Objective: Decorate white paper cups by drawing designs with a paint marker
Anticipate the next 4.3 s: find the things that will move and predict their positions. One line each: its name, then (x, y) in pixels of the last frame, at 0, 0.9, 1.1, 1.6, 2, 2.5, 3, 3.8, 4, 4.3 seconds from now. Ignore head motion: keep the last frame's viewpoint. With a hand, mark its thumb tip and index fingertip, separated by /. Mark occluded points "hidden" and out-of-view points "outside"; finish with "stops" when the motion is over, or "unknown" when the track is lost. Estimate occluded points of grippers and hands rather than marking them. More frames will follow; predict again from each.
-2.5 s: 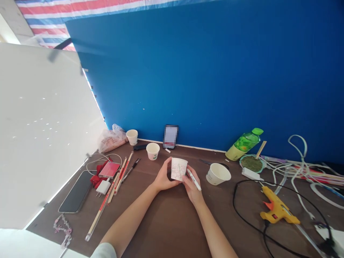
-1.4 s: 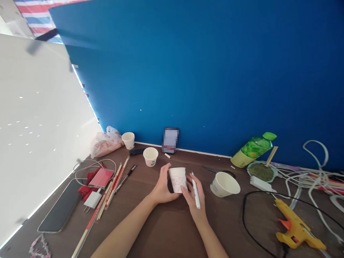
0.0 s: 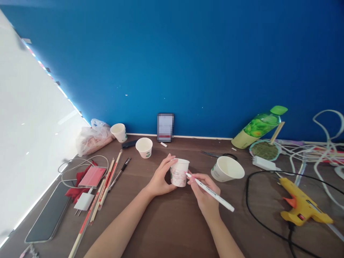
left hand: (177, 183)/(178, 160) (177, 182)/(177, 159) (176, 183)/(177, 159) (178, 184)/(172, 156) (178, 184)/(174, 159) (177, 185)/(174, 159) (178, 184)/(173, 158) (173, 183)/(171, 155) (176, 183)/(168, 154) (175, 184)/(172, 157)

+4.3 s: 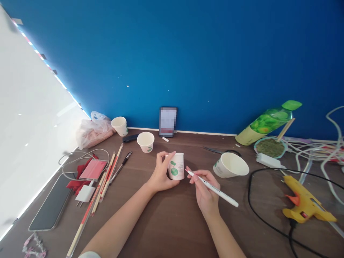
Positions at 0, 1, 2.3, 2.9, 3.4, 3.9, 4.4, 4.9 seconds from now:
white paint marker: (213, 189) (206, 197) (204, 194) (209, 195) (207, 193) (208, 193) (215, 189) (207, 195)
left hand: (177, 179)/(175, 153) (182, 178)/(179, 155) (180, 176)/(181, 158) (180, 177)/(180, 158) (180, 177)/(180, 158) (180, 177)/(179, 158) (181, 178)/(176, 153) (181, 179)/(179, 157)
right hand: (194, 175)/(194, 175) (187, 178)/(188, 176) (188, 176)/(187, 173) (191, 176)/(191, 174) (189, 174)/(190, 172) (190, 174)/(192, 171) (197, 172)/(199, 170) (189, 176)/(190, 174)

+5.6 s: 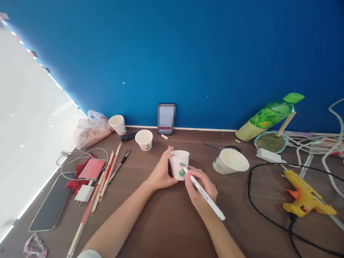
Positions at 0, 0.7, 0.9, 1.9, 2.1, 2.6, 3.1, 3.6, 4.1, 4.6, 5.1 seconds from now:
white paint marker: (204, 194) (205, 192) (205, 192) (212, 190) (211, 192) (210, 194) (210, 192) (211, 191) (216, 188) (213, 193) (213, 192)
right hand: (187, 176)/(187, 174) (187, 174)/(188, 169) (187, 174)/(189, 169) (193, 172)/(195, 169) (192, 173)/(193, 171) (189, 175)/(190, 173) (191, 172)/(192, 170) (193, 171)/(194, 170) (198, 171)/(199, 169) (192, 174)/(193, 172) (192, 175)/(192, 174)

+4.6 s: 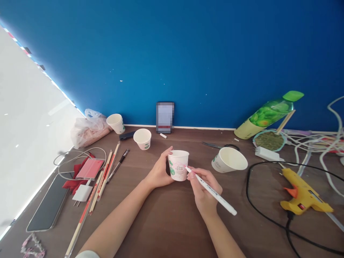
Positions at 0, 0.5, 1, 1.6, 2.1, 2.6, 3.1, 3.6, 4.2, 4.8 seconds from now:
white paint marker: (212, 191) (211, 191) (212, 191) (213, 190) (216, 187) (217, 187) (212, 189) (214, 189) (219, 183) (218, 190)
right hand: (191, 173)/(191, 171) (190, 173)/(190, 172) (191, 172)/(191, 172) (193, 170)/(194, 170) (197, 169)/(198, 169) (198, 171)/(198, 171) (191, 172)/(191, 172) (193, 170)/(194, 170) (204, 167)/(203, 171) (198, 175)/(197, 175)

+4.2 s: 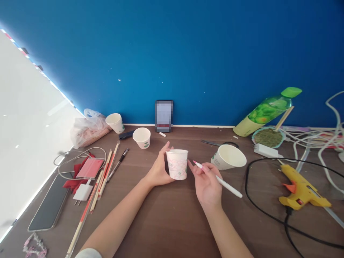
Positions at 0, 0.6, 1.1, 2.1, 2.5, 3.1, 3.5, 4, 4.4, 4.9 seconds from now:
white paint marker: (218, 180) (217, 186) (210, 190) (211, 186) (217, 182) (214, 189) (207, 190) (208, 189) (213, 187) (211, 187)
left hand: (183, 179)/(171, 149) (178, 176)/(172, 147) (178, 175)/(176, 152) (179, 174)/(175, 152) (180, 175)/(171, 149) (180, 176)/(178, 151) (178, 175)/(178, 153) (179, 176)/(178, 153) stops
right hand: (203, 165)/(203, 169) (197, 172)/(196, 173) (188, 171)/(189, 172) (192, 167)/(192, 167) (199, 166)/(199, 168) (191, 172)/(192, 171) (186, 172)/(187, 170) (189, 170)/(190, 168) (193, 168)/(195, 168) (190, 170)/(191, 170)

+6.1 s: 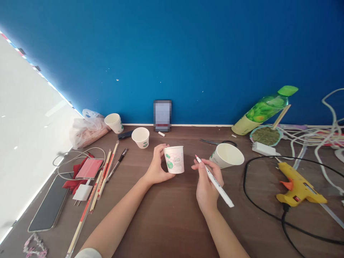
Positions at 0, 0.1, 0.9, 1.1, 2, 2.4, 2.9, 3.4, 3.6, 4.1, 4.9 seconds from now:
white paper cup with pink drawings: (174, 159) (173, 157) (177, 154) (173, 151) (165, 142) (170, 143) (174, 145) (177, 147) stops
white paint marker: (215, 182) (212, 182) (198, 173) (196, 163) (199, 164) (198, 152) (199, 150) stops
left hand: (178, 173)/(167, 147) (178, 170)/(165, 145) (177, 171)/(164, 142) (164, 154)/(158, 140) (163, 139)/(167, 138) (165, 139)/(171, 140) (173, 143)/(173, 142) (177, 146)/(175, 144) stops
right hand: (200, 163)/(201, 162) (200, 162)/(200, 160) (183, 163)/(187, 155) (181, 160)/(183, 149) (189, 152)/(184, 146) (187, 151)/(187, 153) (190, 146)/(190, 150) (192, 145)/(194, 152) (192, 146)/(194, 151) stops

